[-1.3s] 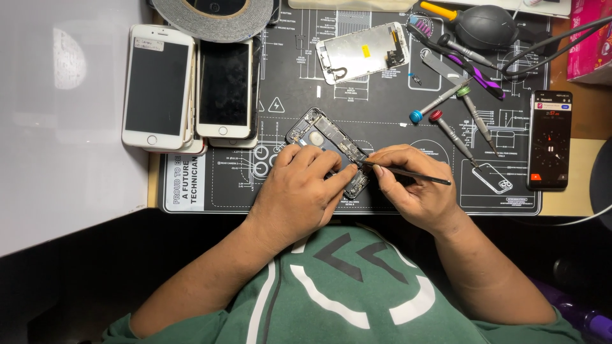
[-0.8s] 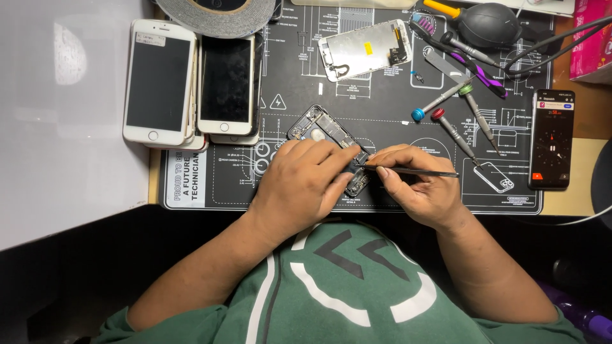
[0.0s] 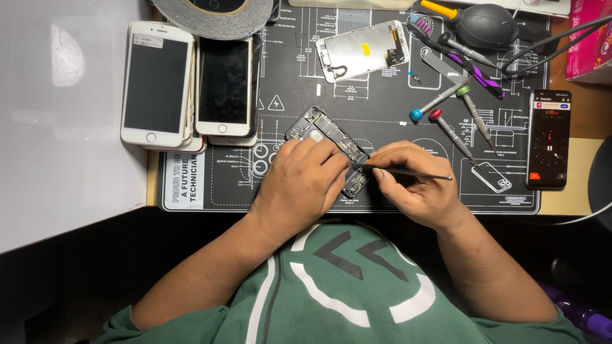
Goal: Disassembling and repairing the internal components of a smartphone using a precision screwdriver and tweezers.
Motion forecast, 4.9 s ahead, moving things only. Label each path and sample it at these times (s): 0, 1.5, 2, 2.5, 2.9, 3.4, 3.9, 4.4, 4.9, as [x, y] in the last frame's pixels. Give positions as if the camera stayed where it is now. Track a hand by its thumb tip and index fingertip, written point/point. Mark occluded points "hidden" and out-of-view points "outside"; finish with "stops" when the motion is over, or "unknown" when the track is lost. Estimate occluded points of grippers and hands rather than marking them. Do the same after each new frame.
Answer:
left hand: [347, 168]/[340, 168] [349, 157]/[341, 160] [349, 154]/[341, 157] [345, 151]/[337, 160] [342, 156]/[338, 161] [344, 157]/[341, 159] [348, 173]/[353, 165] stops

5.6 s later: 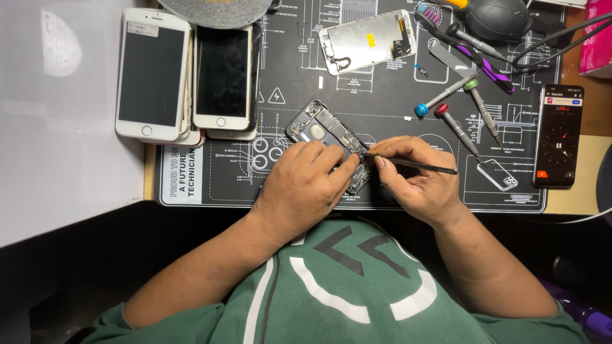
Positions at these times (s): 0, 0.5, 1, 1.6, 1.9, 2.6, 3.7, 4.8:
black precision tweezers: [408, 163] [408, 166] [408, 169] [389, 191] [386, 193] [385, 193] [390, 189] [391, 189]
right hand: [375, 156]/[380, 156] [374, 159]/[380, 158] [374, 158]/[378, 160] [364, 171]/[370, 171] [360, 171]/[366, 172] [362, 170]/[366, 173] [365, 169]/[370, 170] [365, 171]/[371, 170]

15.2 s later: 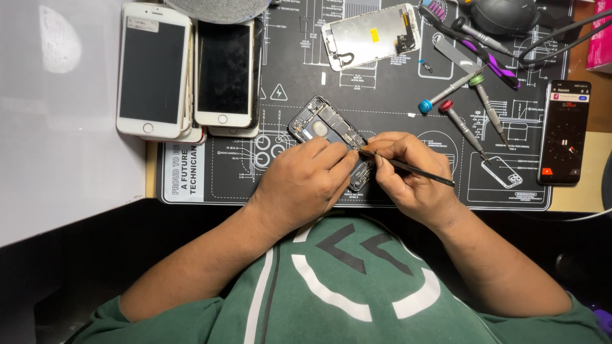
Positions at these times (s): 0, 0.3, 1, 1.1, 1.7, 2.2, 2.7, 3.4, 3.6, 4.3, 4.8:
black precision tweezers: [407, 167] [409, 166] [418, 161] [418, 161] [414, 161] [416, 161] [412, 161] stops

